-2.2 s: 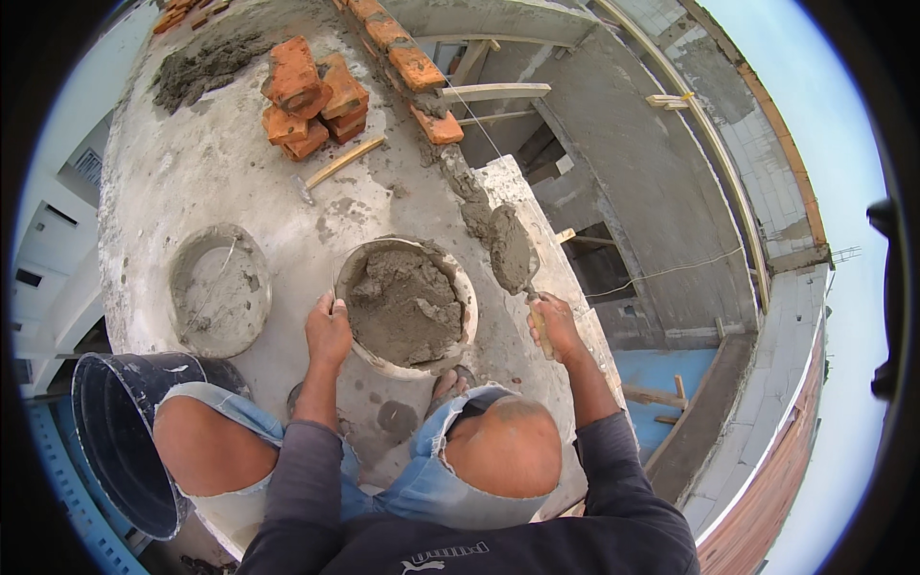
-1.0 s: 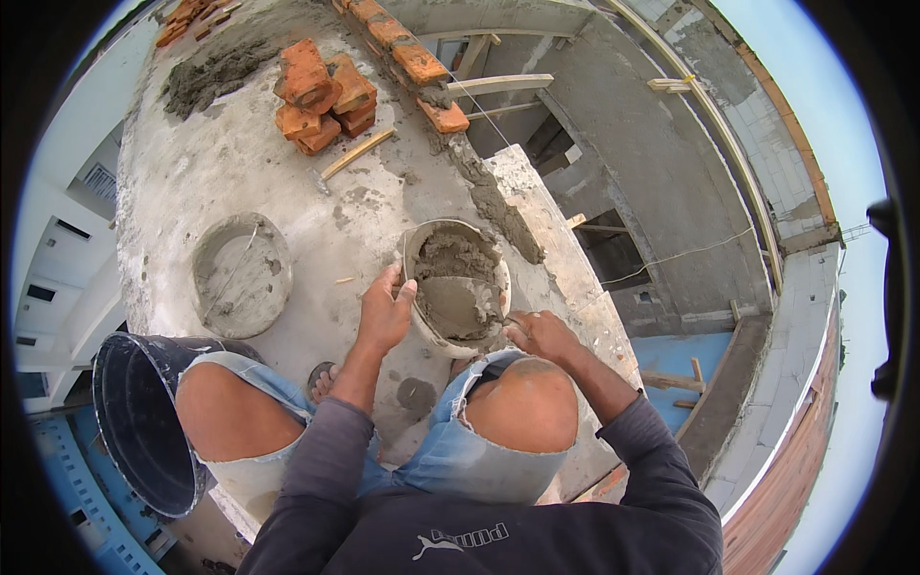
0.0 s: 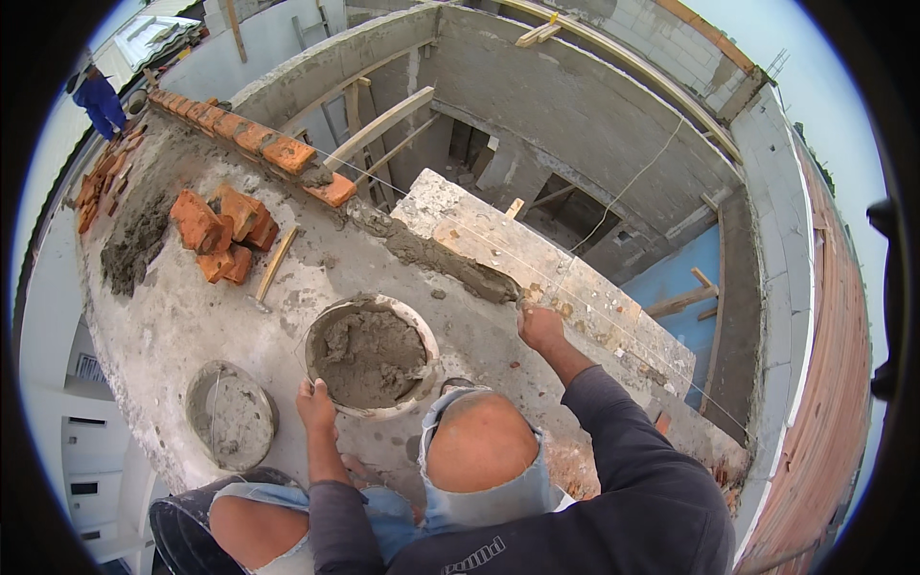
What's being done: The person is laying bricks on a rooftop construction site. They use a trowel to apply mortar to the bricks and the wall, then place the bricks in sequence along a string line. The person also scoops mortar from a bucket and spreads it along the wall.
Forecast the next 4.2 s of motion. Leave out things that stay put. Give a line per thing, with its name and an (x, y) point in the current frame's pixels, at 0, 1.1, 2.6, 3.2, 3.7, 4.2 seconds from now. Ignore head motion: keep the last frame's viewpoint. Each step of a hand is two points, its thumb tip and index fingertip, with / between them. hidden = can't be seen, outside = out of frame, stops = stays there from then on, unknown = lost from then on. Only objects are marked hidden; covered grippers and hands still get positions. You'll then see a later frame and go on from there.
wooden-handled masonry trowel: (503, 289) (439, 316) (424, 346) (426, 371) (513, 348) (574, 338)
white mortar bucket: (371, 355) (411, 346) (410, 345) (411, 345) (365, 351) (368, 352)
left hand: (317, 380)/(315, 376) (376, 360)/(358, 344) (383, 371)/(365, 349) (381, 363)/(367, 347) (314, 375)/(315, 372) (324, 378)/(321, 368)
right hand: (520, 317)/(526, 314) (475, 358)/(481, 349) (459, 364)/(467, 354) (461, 390)/(455, 391) (530, 362)/(527, 374) (588, 368)/(593, 362)

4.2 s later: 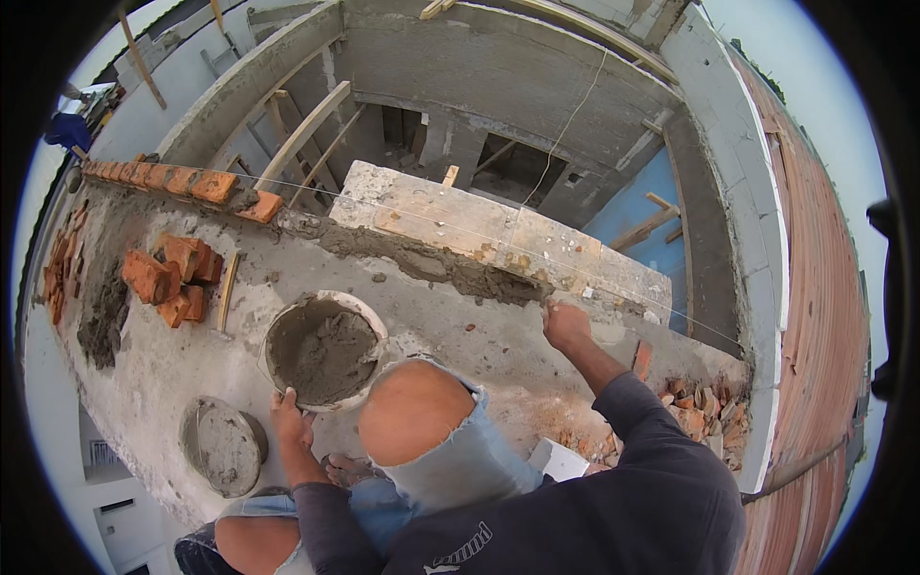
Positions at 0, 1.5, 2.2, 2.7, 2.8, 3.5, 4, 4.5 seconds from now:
wooden-handled masonry trowel: (523, 287) (392, 353) (576, 312) (427, 306) (413, 301) (388, 345) (392, 354) (433, 352)
white mortar bucket: (325, 351) (358, 334) (313, 347) (376, 325) (381, 326) (372, 329) (370, 329) (325, 340)
left hand: (290, 386)/(288, 378) (322, 365)/(308, 348) (287, 390)/(275, 381) (355, 361)/(335, 340) (363, 359)/(343, 339) (361, 362)/(342, 338) (357, 357)/(338, 337) (293, 378)/(279, 371)
right hand: (545, 314)/(549, 307) (431, 374)/(423, 377) (591, 331)/(595, 327) (486, 329)/(484, 313) (454, 339)/(453, 326) (416, 361)/(420, 362) (418, 370)/(423, 364) (463, 363)/(464, 373)

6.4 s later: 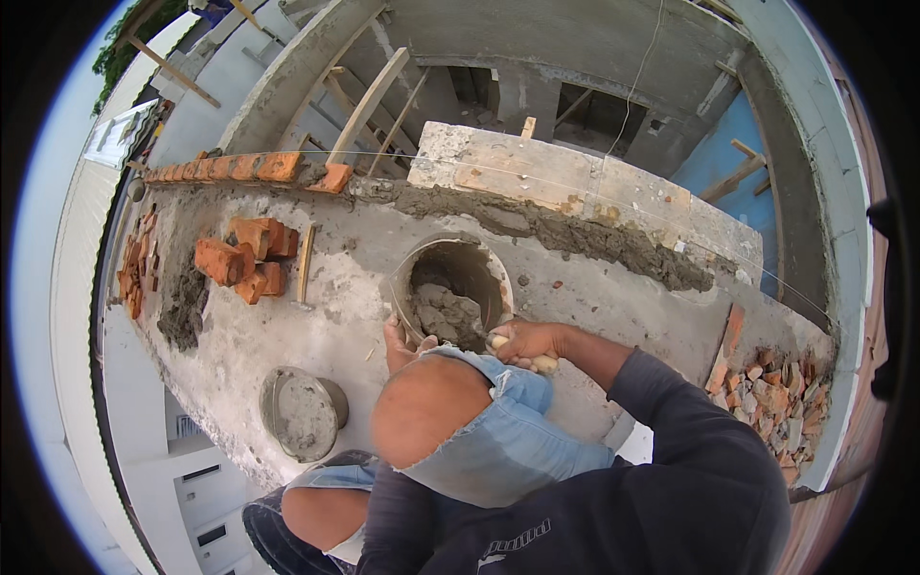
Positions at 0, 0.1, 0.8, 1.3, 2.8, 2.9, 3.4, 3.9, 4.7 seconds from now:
wooden-handled masonry trowel: (463, 325) (466, 325) (707, 275) (687, 283) (395, 266) (388, 220) (385, 193) (401, 303) (419, 315)
white mortar bucket: (453, 295) (445, 295) (386, 308) (408, 299) (377, 289) (363, 299) (365, 305) (404, 282) (414, 285)
left hand: (438, 340)/(407, 310) (423, 338)/(396, 311) (373, 362)/(351, 347) (383, 360)/(361, 340) (359, 337)/(338, 324) (343, 346)/(328, 337) (350, 351)/(336, 341) (372, 319)/(361, 287) (393, 323)/(374, 296)
right hand: (495, 360)/(494, 356) (507, 367)/(505, 360) (714, 313)/(719, 312) (679, 341)/(690, 328) (427, 299)/(432, 298) (406, 246)/(410, 250) (410, 227)/(411, 217) (432, 318)/(434, 310) (444, 342)/(443, 341)

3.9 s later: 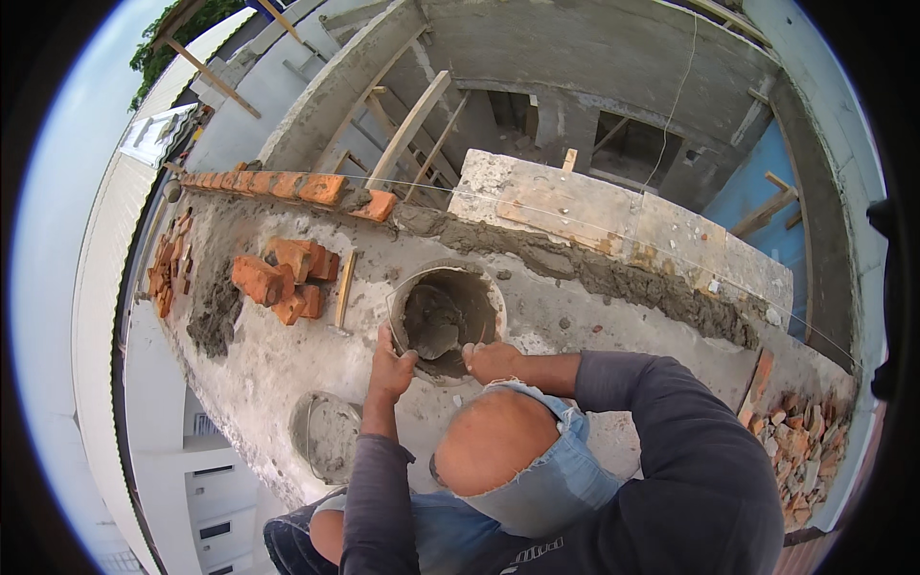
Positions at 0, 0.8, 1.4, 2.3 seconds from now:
wooden-handled masonry trowel: (443, 339) (460, 352) (479, 238) (447, 228)
white mortar bucket: (447, 319) (457, 323) (359, 342) (358, 335)
left hand: (414, 354)/(404, 322) (434, 360)/(416, 331) (321, 374)/(315, 374) (356, 405)/(347, 376)
right hand: (473, 356)/(476, 348) (483, 380)/(482, 379) (493, 261)/(500, 257) (470, 255)/(469, 253)

